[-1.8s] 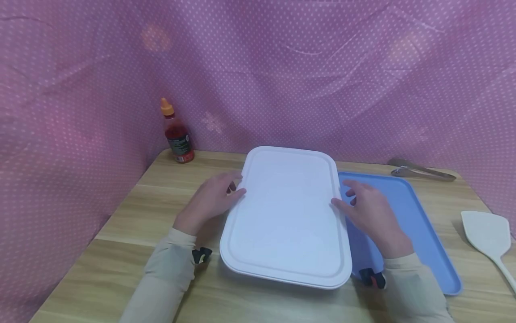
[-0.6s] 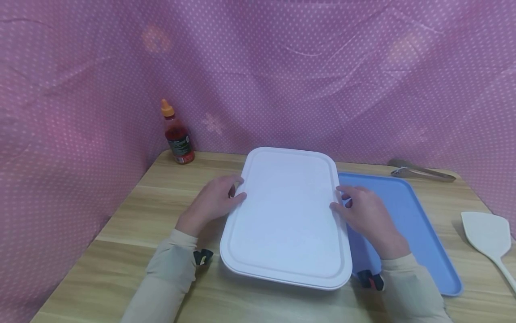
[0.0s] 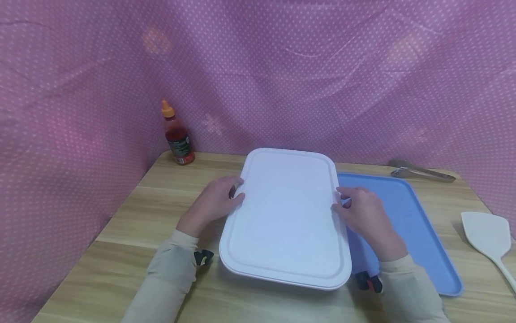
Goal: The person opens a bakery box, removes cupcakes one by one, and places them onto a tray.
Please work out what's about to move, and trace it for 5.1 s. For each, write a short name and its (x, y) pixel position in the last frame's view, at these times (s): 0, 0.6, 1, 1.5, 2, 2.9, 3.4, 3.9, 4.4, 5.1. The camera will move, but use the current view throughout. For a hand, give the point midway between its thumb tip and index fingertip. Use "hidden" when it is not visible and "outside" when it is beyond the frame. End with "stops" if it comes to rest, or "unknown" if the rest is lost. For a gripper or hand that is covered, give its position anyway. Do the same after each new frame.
white plastic box lid: (287, 215) (288, 215) (288, 216) (286, 213) (264, 216) (221, 225) (188, 227) (160, 229) (148, 232) (155, 227)
left hand: (241, 187) (241, 188) (241, 188) (238, 186) (219, 189) (176, 196) (147, 196) (122, 198) (112, 206) (125, 203)
right hand: (331, 197) (330, 198) (331, 198) (331, 195) (314, 196) (274, 207) (247, 203) (219, 204) (206, 205) (204, 207)

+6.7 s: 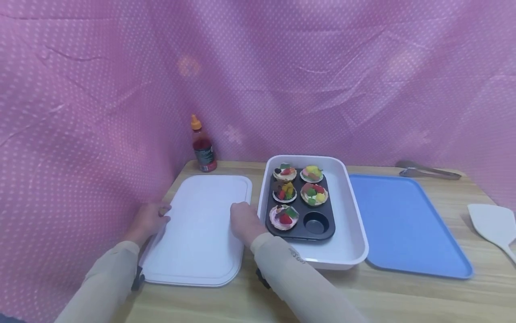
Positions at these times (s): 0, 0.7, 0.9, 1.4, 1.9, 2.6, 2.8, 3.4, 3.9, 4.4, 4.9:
left hand: (166, 213) (166, 212) (171, 204) (220, 191) (261, 190) (264, 191) (261, 195) (260, 201) stops
right hand: (231, 217) (223, 207) (229, 196) (258, 169) (280, 163) (279, 165) (278, 166) (277, 171) stops

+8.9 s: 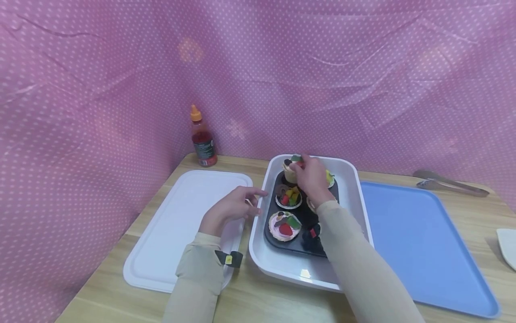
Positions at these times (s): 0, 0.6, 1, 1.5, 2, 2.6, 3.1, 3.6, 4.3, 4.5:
white-frosted cupcake with berries and green leaf: (294, 169) (303, 170) (309, 175) (317, 177) (324, 174) (355, 165) (378, 164) (385, 173) (381, 184) (380, 185)
right hand: (293, 159) (300, 160) (307, 166) (315, 168) (322, 165) (355, 156) (378, 157) (385, 165) (382, 177) (381, 179)

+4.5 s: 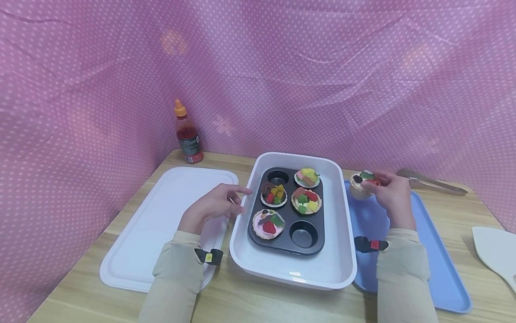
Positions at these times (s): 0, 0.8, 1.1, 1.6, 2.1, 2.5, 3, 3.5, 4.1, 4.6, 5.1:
right hand: (365, 178) (362, 184) (361, 185) (361, 185) (361, 185) (361, 184) (361, 176) (349, 157) (304, 144) (301, 158) (302, 166)

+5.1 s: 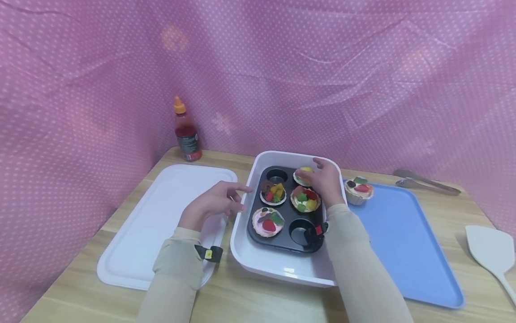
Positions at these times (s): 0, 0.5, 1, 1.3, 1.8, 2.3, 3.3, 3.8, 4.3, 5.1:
right hand: (302, 165) (300, 170) (300, 170) (301, 170) (298, 171) (297, 172) (303, 171) (301, 172) (298, 174) (296, 175)

